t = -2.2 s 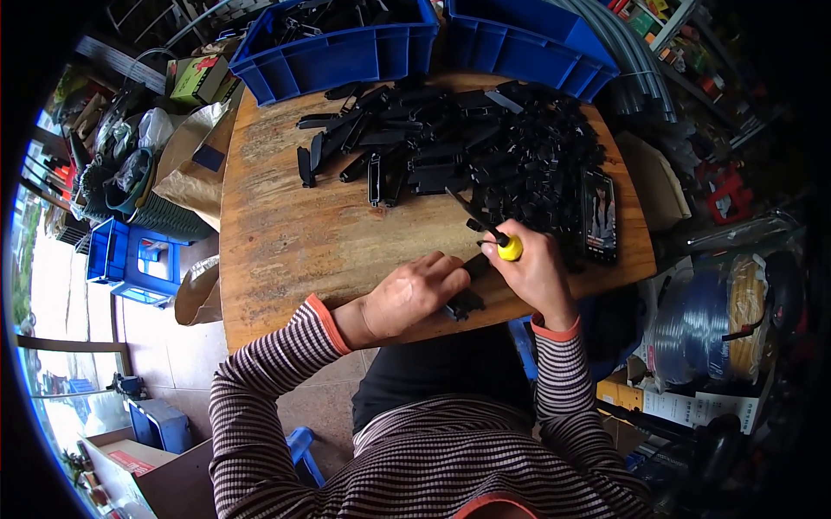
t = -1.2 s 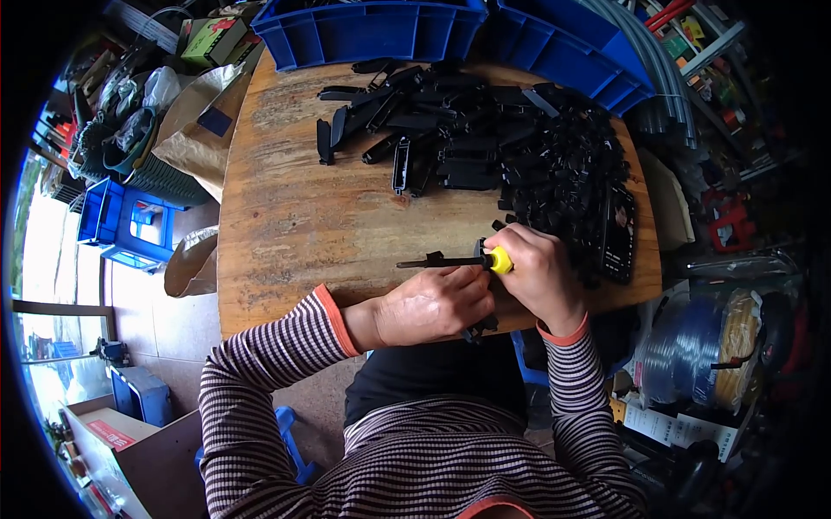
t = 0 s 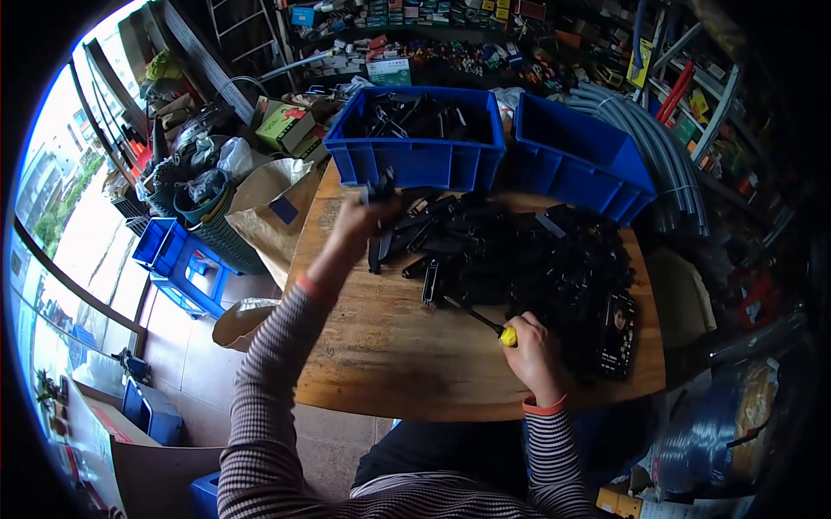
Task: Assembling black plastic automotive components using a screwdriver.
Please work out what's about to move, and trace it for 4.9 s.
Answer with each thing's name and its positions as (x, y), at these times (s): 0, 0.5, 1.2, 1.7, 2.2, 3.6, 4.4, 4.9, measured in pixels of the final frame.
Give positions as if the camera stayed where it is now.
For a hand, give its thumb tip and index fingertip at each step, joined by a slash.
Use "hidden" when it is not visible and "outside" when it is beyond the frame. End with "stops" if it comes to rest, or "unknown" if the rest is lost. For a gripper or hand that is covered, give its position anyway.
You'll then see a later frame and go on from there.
yellow-handled screwdriver: (504, 333) (499, 328) (528, 333) (508, 321) (535, 292) (540, 331) (491, 327) (490, 329)
black plastic parts: (431, 280) (428, 283) (473, 355) (480, 337) (480, 336) (442, 322) (473, 358) (471, 357)
left hand: (392, 198)/(394, 199) (430, 259)/(440, 235) (463, 362)/(483, 353) (465, 375)/(482, 364) (466, 372)/(484, 362) (435, 318)/(455, 306) (462, 378)/(477, 361) (463, 380)/(473, 364)
right hand: (500, 340)/(505, 329) (505, 337)/(505, 324) (510, 336)/(515, 325) (496, 322)/(499, 316) (496, 294)/(501, 295) (520, 337)/(528, 332) (485, 328)/(484, 318) (483, 332)/(483, 322)

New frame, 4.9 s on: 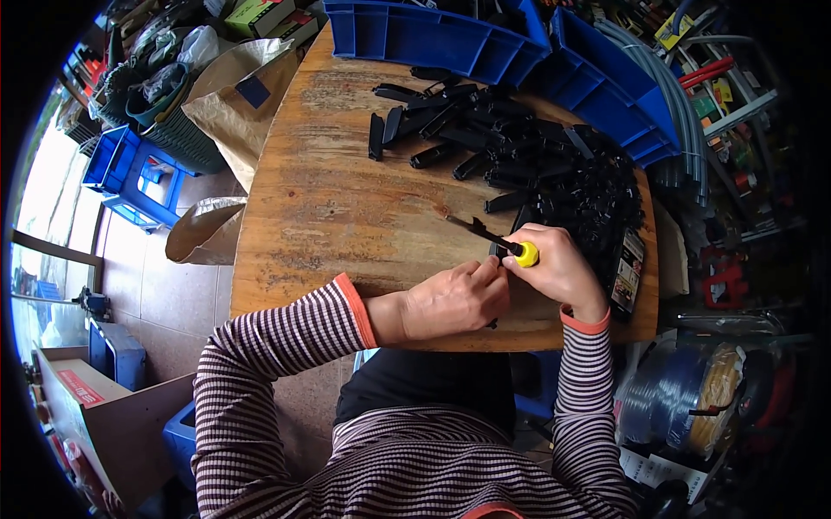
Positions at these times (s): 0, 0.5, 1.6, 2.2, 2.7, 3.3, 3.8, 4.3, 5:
yellow-handled screwdriver: (519, 250) (646, 224) (558, 197) (536, 232) (541, 254) (519, 268) (515, 272) (533, 198) (549, 234)
black plastic parts: (495, 280) (495, 275) (438, 234) (485, 285) (496, 287) (501, 287) (502, 287) (503, 286) (491, 282)
long black plastic part: hidden hidden hidden hidden hidden hidden hidden (503, 191) (509, 220)
left hand: (479, 305)/(493, 288) (480, 295)/(504, 283) (420, 224)/(439, 212) (465, 297)/(497, 281) (481, 306)/(502, 292) (487, 308)/(501, 294) (486, 313)/(500, 298) (483, 311)/(505, 292) (477, 282)/(504, 266)
right hand: (510, 252)/(513, 241) (593, 194)/(590, 196) (529, 213)/(542, 197) (530, 242)/(540, 233) (523, 253)/(530, 241) (522, 265)/(525, 252) (523, 265)/(521, 255) (521, 197)/(534, 192) (540, 237)/(550, 229)

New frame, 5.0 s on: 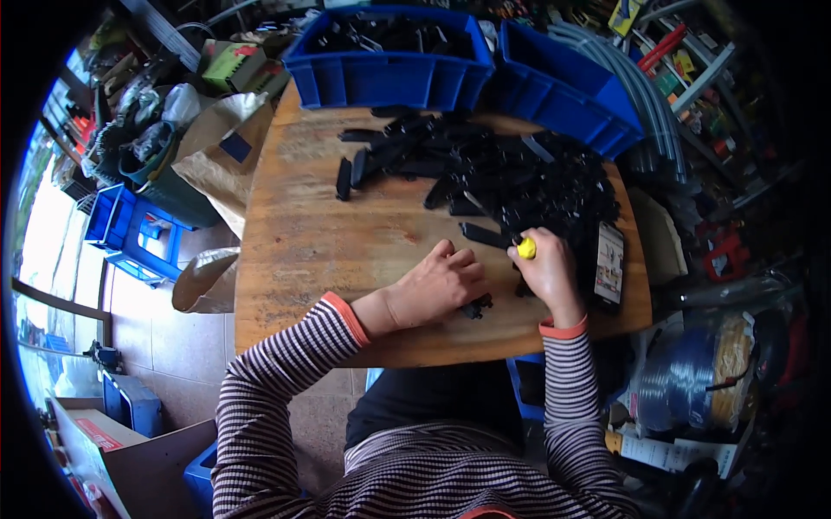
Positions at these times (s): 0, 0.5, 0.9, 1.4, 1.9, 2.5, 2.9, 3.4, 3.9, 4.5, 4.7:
yellow-handled screwdriver: (523, 245) (508, 260) (516, 253) (525, 241) (549, 262) (519, 266) (484, 267) (563, 226) (532, 265) (555, 265) (545, 263)
black plastic parts: (473, 298) (418, 45) hidden hidden hidden hidden hidden hidden hidden hidden hidden
long black plastic part: (343, 179) (343, 179) (343, 179) (343, 179) (339, 201) (463, 274) (472, 284) (472, 280) (440, 245) (354, 175) (456, 273)
long black plastic part: (360, 166) (360, 166) (360, 166) (360, 166) (360, 166) (360, 166) (360, 166) (360, 166) (360, 166) (377, 174) (476, 263)
left hand: (459, 300)/(482, 282) (399, 27)/(403, 28) (385, 88)/(387, 68) (327, 177)/(337, 158) (333, 197)/(338, 184) (459, 320)/(478, 300) (458, 321)/(474, 305) (454, 325)/(470, 307) (430, 252)/(439, 236) (371, 179)/(366, 162) (450, 256)/(468, 236)
right hand: (514, 249)/(523, 240) (506, 265)/(510, 252) (511, 260)/(518, 249) (516, 246)/(526, 234) (527, 259)/(536, 255) (505, 264)/(511, 256) (485, 267)/(480, 257) (473, 233)/(482, 233) (522, 265)/(532, 253) (533, 261)/(542, 258) (521, 260)/(530, 254)

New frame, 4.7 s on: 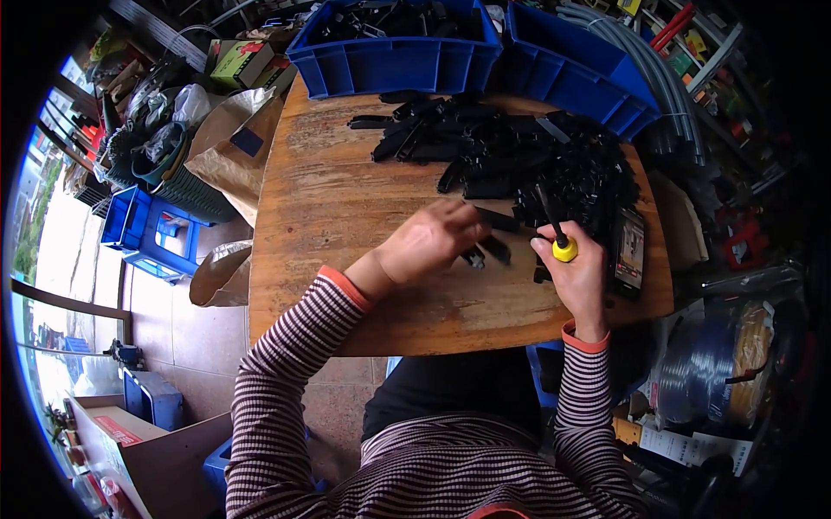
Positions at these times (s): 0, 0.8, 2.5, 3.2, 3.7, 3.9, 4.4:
yellow-handled screwdriver: (562, 244) (509, 245) (552, 276) (559, 244) (514, 241) (503, 253) (585, 202)
long black plastic part: (470, 256) (489, 324) (486, 269) (463, 260) (493, 304) (497, 307) (486, 303)
long black plastic part: (491, 245) (491, 267) hidden hidden hidden hidden hidden
long black plastic part: (497, 221) (497, 221) (497, 221) (485, 258) (494, 260) stops
left hand: (464, 238)/(481, 218) (478, 310)/(488, 297) (477, 268)/(497, 246) (465, 274)/(470, 246) (475, 299)/(501, 274) stops
right hand: (537, 241)/(546, 234) (493, 248)/(495, 235) (541, 275)/(551, 266) (539, 251)/(552, 243) (507, 245)/(512, 233) (503, 250)/(506, 240) (533, 192)/(539, 199)

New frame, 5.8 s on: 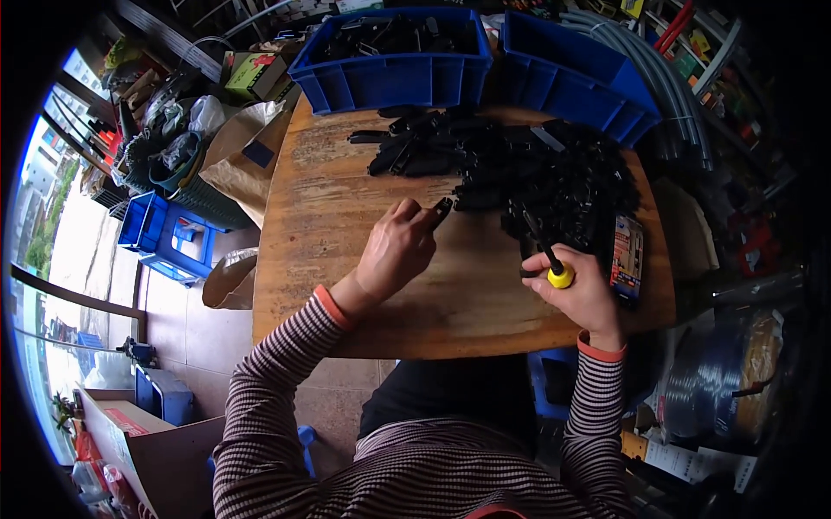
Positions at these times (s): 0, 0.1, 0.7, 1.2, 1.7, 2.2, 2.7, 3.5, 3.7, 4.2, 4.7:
yellow-handled screwdriver: (557, 270) (548, 265) (519, 256) (506, 266) (557, 223) (545, 253) (539, 244) (521, 249) (533, 245) (518, 251) (497, 268)
black plastic parts: (438, 214) (459, 262) (486, 271) (486, 279) (489, 277) (464, 214) (366, 156) (485, 292) (482, 290) (475, 284) (482, 300)
left hand: (434, 241)/(443, 216) (450, 280)/(461, 252) (461, 311)/(489, 289) (472, 312)/(493, 293) (468, 321)/(492, 303) (452, 230)/(468, 211) (374, 172)/(371, 161) (467, 320)/(486, 301) (466, 320)/(487, 297) (465, 292)/(483, 266) (464, 327)/(481, 310)
right hand: (529, 283)/(532, 269) (523, 276)/(526, 262) (503, 262)/(501, 248) (503, 265)/(498, 255) (483, 228)/(488, 224) (534, 255)/(547, 250) (531, 249)/(543, 243) (506, 249)/(514, 243) (517, 244)/(524, 239) (504, 249)/(507, 238) (494, 263)/(496, 252)

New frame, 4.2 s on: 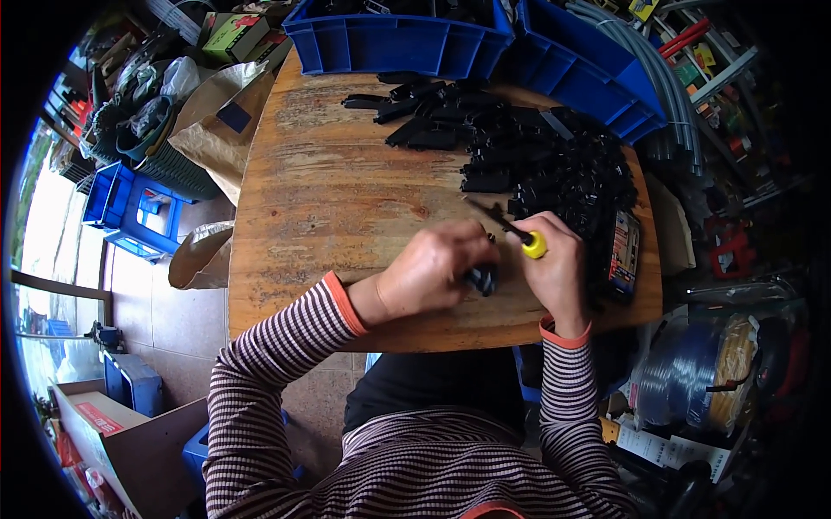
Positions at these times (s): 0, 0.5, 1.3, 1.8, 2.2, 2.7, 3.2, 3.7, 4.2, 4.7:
yellow-handled screwdriver: (528, 240) (503, 255) (529, 232) (576, 236) (551, 242) (534, 247) (496, 258) (591, 212) (537, 258) (540, 251)
black plastic parts: (482, 272) (483, 288) (423, 169) (428, 162) (479, 258) (481, 280) (486, 289) (486, 278) (381, 37) hidden
left hand: (469, 280)/(492, 254) (463, 316)/(482, 299) (418, 185)/(428, 174) (409, 157)/(416, 137) (471, 257)/(490, 246) (465, 295)/(481, 281) (469, 304)/(489, 287) (470, 290)/(501, 277) (390, 19)/(391, 15) (402, 60)/(413, 46)
right hand: (514, 238)/(518, 226) (499, 250)/(504, 239) (520, 237)/(528, 226) (540, 235)/(550, 231) (530, 239)/(540, 233) (514, 242)/(522, 236) (506, 244)/(505, 237) (551, 208)/(559, 203) (530, 267)/(537, 254) (532, 259)/(538, 247)

